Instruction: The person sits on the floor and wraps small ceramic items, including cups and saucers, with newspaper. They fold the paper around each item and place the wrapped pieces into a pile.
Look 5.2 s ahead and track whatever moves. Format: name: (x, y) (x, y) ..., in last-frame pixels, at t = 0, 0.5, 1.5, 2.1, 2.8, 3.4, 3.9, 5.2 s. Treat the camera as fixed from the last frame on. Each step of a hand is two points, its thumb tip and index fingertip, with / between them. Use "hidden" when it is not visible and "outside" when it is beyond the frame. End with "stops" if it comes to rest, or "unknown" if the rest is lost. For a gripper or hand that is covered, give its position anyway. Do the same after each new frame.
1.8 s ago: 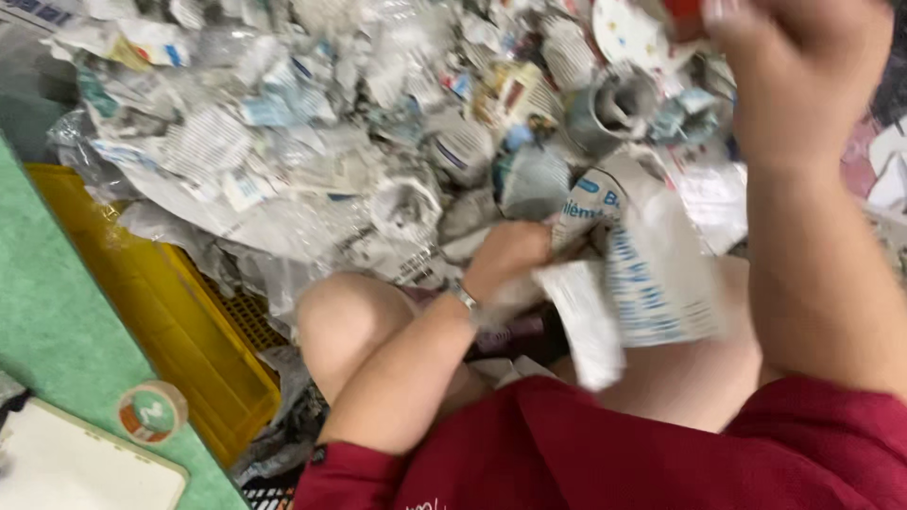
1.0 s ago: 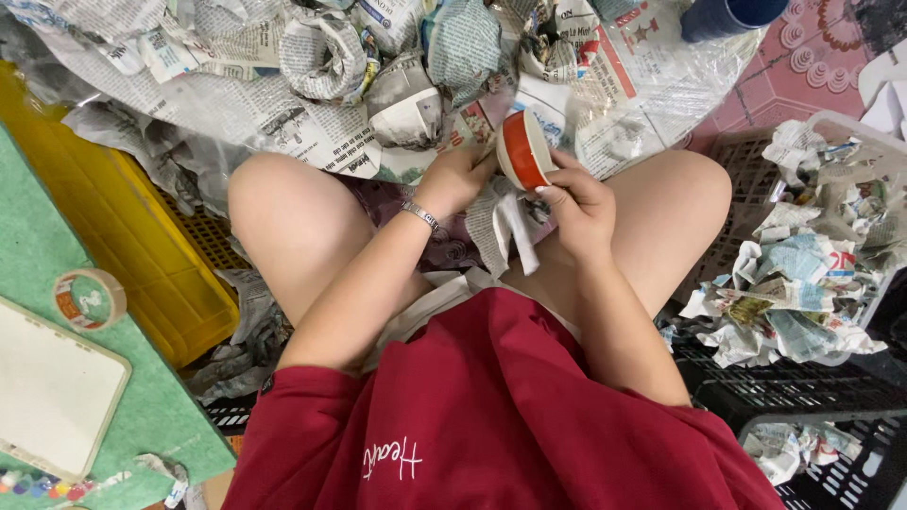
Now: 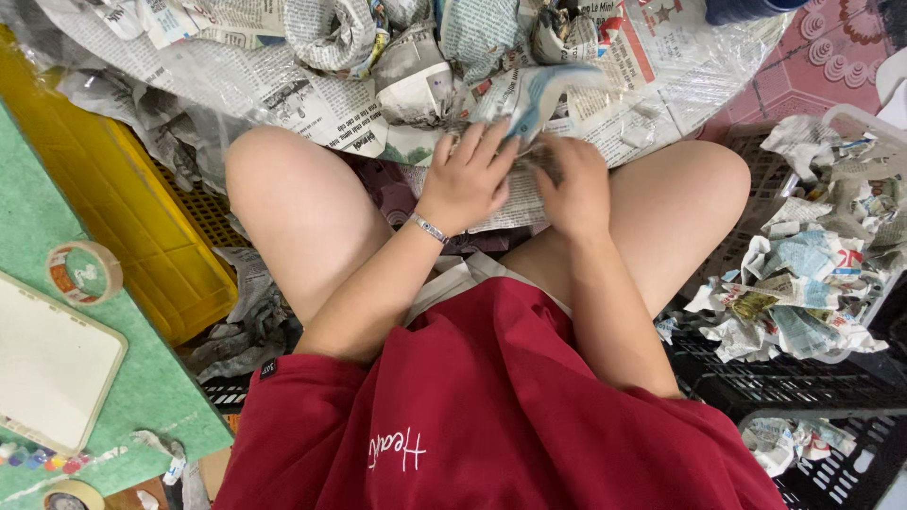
small red and white ceramic cup: (523, 130) (516, 130) hidden hidden hidden (504, 138) stops
newspaper sheet with blue print: (519, 135) (526, 158) (534, 135) (532, 132) (534, 135) (522, 122) (520, 125) (508, 125)
left hand: (499, 181)/(509, 142) (502, 170)/(502, 163) (502, 175)/(497, 161) (505, 183)/(512, 156) (524, 175)/(512, 102) (509, 144)/(486, 101) (484, 175)/(486, 161) (494, 180)/(494, 119)
right hand: (535, 167)/(548, 139) (559, 156)/(579, 138) (541, 167)/(545, 150) (545, 111)/(551, 109) (572, 115)/(561, 107) (551, 129)/(555, 116) (564, 119)/(559, 119) (514, 159)/(514, 130)

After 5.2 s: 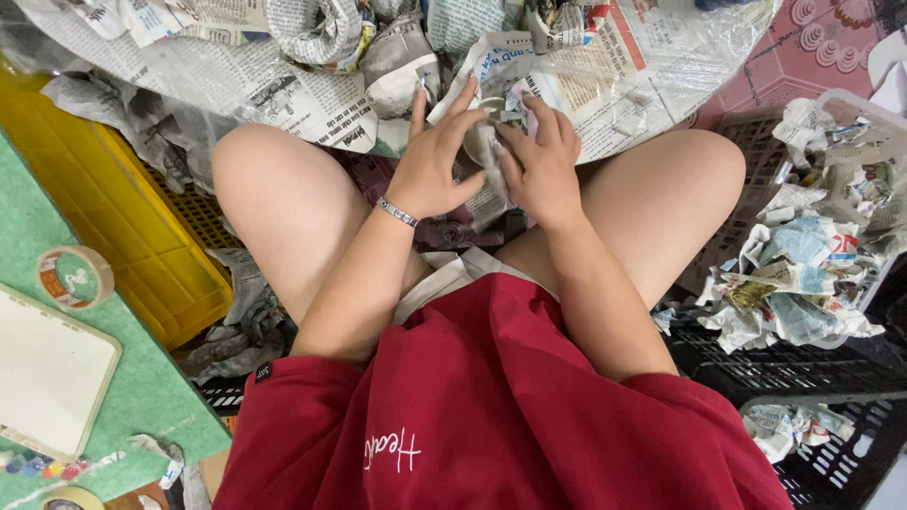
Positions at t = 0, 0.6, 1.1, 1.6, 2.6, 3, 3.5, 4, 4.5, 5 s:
newspaper sheet with blue print: (496, 120) (505, 115) (495, 123) (491, 130) (474, 140) (476, 138) (485, 132) (482, 133) (483, 128) (479, 168)
left hand: (484, 176)/(481, 114) (498, 172)/(504, 119) (497, 171)/(503, 135) (493, 167)/(493, 135) (460, 211)/(433, 193) (461, 174)/(461, 161) (468, 128)/(453, 129) (466, 135)/(441, 114) (460, 133)/(450, 115) (480, 196)/(477, 128)
right hand: (503, 154)/(502, 125) (533, 113)/(540, 89) (517, 98)/(510, 81) (500, 169)/(496, 130) (500, 171)/(501, 144) (504, 166)/(512, 148) (493, 174)/(503, 156) (482, 180)/(494, 131) (478, 164)/(488, 150) (512, 163)/(492, 159)

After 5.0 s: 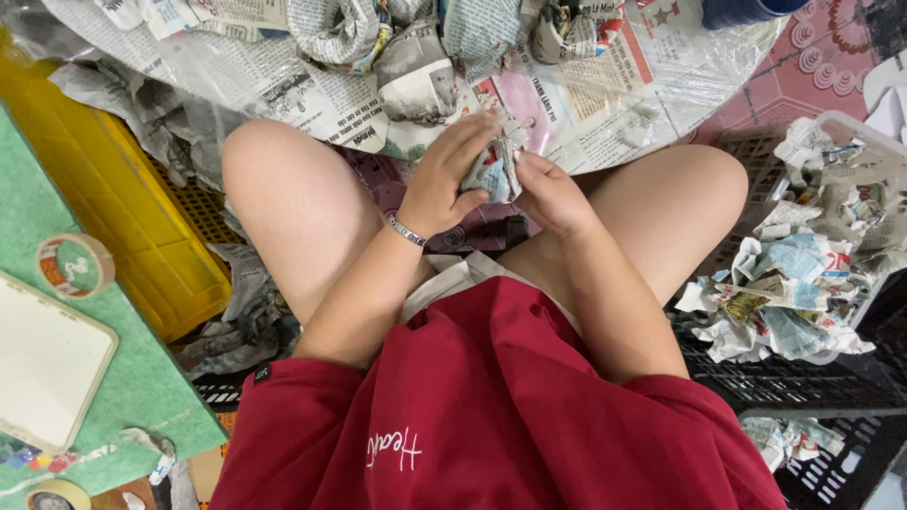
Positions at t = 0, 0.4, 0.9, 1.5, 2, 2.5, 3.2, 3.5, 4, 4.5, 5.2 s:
newspaper sheet with blue print: (492, 167) (483, 172) (479, 170) (488, 192) (480, 206) (481, 208) (470, 173) (488, 188) (483, 189) (472, 186) (463, 187)
left hand: (494, 193)/(495, 127) (488, 160)/(483, 149) (458, 143)/(467, 143) (482, 156)/(501, 142) (476, 156)/(506, 129) (471, 150)/(491, 121) (447, 153)/(468, 128) (490, 186)/(511, 159) (487, 184)/(503, 169) (467, 171)/(491, 163) (441, 140)/(487, 129)
right hand: (523, 165)/(502, 161) (500, 167)/(488, 167) (483, 179)/(485, 161) (495, 178)/(495, 194) (487, 199)/(497, 217) (501, 175)/(480, 183) (477, 212)/(494, 210) (463, 241)/(483, 235) (457, 225)/(478, 226) (441, 219)/(478, 225) (447, 233)/(444, 167)

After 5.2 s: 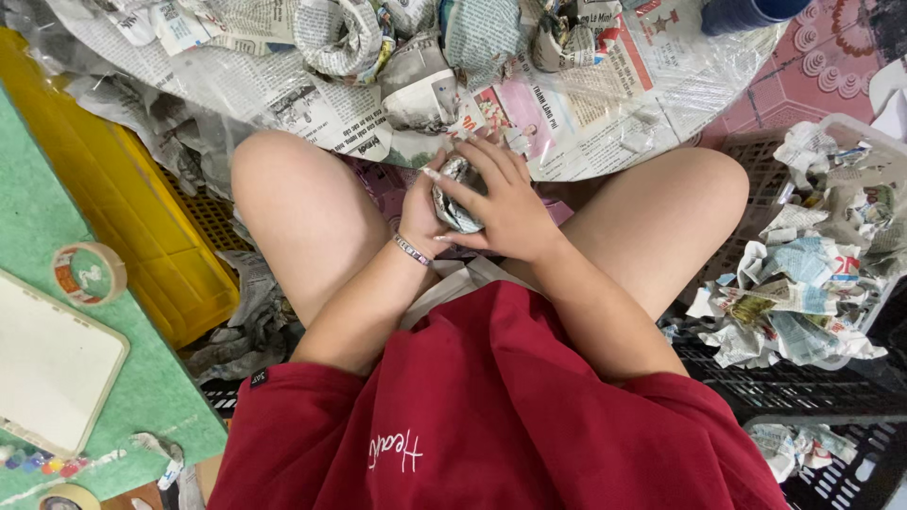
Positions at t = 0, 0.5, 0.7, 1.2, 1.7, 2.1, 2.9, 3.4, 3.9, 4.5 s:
newspaper sheet with blue print: (461, 194) (464, 193) (463, 190) (470, 188) (477, 192) (467, 182) (418, 136) (417, 76) (414, 76) (400, 82)
left hand: (438, 148)/(484, 136) (429, 151)/(462, 117) (439, 151)/(465, 120) (433, 152)/(462, 119) (456, 156)/(483, 160) (438, 153)/(460, 133) (349, 111)/(383, 86) (386, 96)/(359, 36) (412, 96)/(380, 35) (380, 105)/(357, 67)
right hand: (446, 239)/(441, 174) (448, 222)/(451, 171) (450, 215)/(451, 171) (470, 206)/(470, 165) (464, 222)/(465, 176) (451, 217)/(451, 167) (411, 195)/(386, 97) (406, 125)/(410, 35) (403, 103)/(366, 0) (392, 127)/(365, 35)

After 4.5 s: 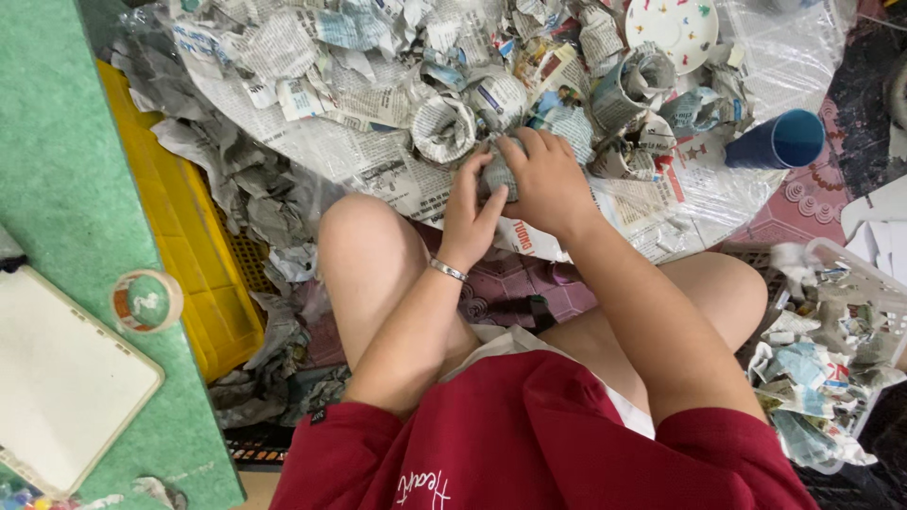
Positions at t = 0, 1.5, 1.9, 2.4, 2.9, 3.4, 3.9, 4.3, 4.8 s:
newspaper sheet with blue print: (500, 167) (505, 102) stops
torn newspaper piece with green photo: hidden outside outside outside outside (529, 212) (585, 235) (605, 278) (618, 319)
left hand: (502, 189)/(487, 157) (483, 193)/(495, 182) (479, 185)/(491, 177) (468, 174)/(480, 168) (463, 163)/(474, 158) (540, 231)/(541, 202) (554, 242)/(563, 232) (530, 251)/(541, 241) (603, 329)/(609, 274)
right hand: (505, 206)/(503, 137) (503, 86)/(529, 32) (573, 54)/(587, 25) (576, 69)/(595, 59) outside (574, 252)/(554, 242) (594, 257)/(587, 257) (641, 275)/(631, 270) (629, 279)/(619, 286)

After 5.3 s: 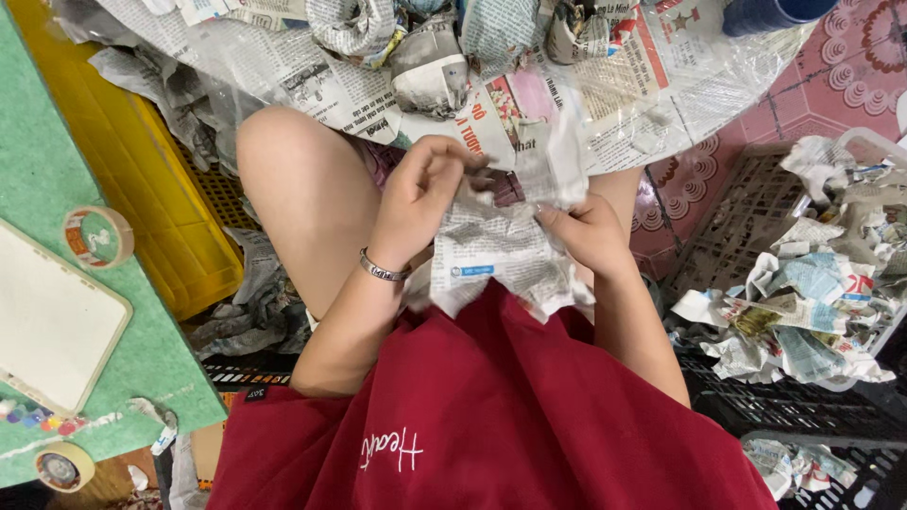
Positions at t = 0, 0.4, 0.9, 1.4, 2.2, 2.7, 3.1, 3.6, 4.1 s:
torn newspaper piece with green photo: (503, 241) (501, 222) (521, 227) (498, 232) (485, 175) (451, 84) outside outside outside
left hand: (452, 165)/(463, 153) (476, 204)/(484, 188) (492, 259)/(490, 205) (490, 208)/(476, 206) (424, 122)/(421, 124) (365, 34)/(363, 29) outside outside outside
right hand: (543, 212)/(534, 206) (541, 224)/(533, 198) (558, 187)/(554, 183) (524, 212)/(526, 157) (558, 178)/(565, 182) (559, 133)/(573, 102) outside outside outside

